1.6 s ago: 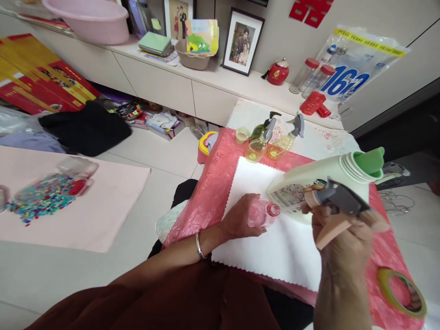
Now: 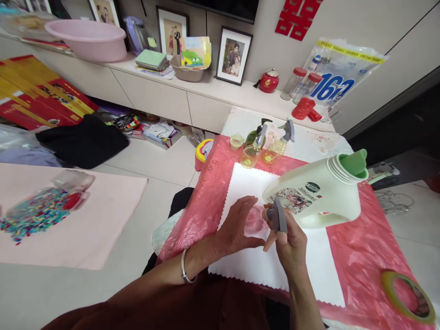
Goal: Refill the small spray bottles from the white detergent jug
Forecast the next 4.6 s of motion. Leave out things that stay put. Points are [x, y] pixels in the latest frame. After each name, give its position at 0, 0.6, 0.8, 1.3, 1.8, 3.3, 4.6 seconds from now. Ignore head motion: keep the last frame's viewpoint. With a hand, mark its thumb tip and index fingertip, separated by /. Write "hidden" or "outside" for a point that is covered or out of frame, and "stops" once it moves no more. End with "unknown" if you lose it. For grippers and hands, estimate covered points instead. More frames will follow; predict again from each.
left hand: [267, 248]/[258, 201] [268, 229]/[270, 211] [266, 229]/[270, 211] [265, 229]/[267, 210] [264, 231]/[266, 209] [263, 231]/[264, 208] [262, 236]/[261, 209]
right hand: [274, 221]/[267, 211] [265, 219]/[271, 213] [264, 218]/[266, 211] [265, 221]/[268, 211] [267, 221]/[266, 207] [261, 220]/[259, 206] [265, 220]/[263, 210]

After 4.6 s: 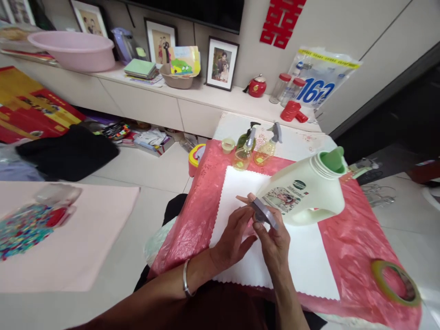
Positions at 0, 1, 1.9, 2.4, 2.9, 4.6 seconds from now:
pink translucent spray bottle: [252, 224] [326, 255] [352, 200] stops
grey spray head with pink trigger: [262, 212] [394, 286] [376, 190] stops
yellow translucent spray bottle: [264, 153] [264, 153] [264, 153] [264, 153] [264, 153] [253, 190]
grey spray head with pale yellow trigger: [276, 133] [276, 133] [276, 133] [276, 133] [276, 133] [271, 164]
left hand: [255, 237]/[252, 210] [258, 245]/[271, 233] [238, 206]/[242, 203] [237, 206]/[242, 204] [237, 209]/[243, 206] [276, 179]/[266, 175]
right hand: [256, 220]/[254, 211] [321, 260]/[352, 248] [339, 199]/[351, 194] unknown

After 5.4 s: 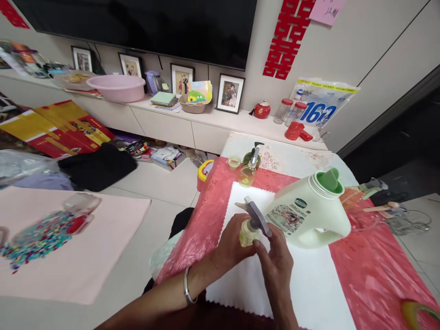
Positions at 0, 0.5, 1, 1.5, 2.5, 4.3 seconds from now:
grey spray head with pale yellow trigger: [256, 217] [253, 221] [246, 231] [254, 236] [280, 238] [232, 202]
left hand: [268, 243]/[257, 227] [263, 241]/[254, 239] [261, 239]/[259, 234] [261, 249]/[256, 234] [259, 258]/[248, 223] [258, 261]/[247, 222]
right hand: [257, 239]/[260, 227] [245, 230]/[253, 223] [243, 236]/[241, 221] [247, 239]/[246, 226] [261, 235]/[261, 221] unknown

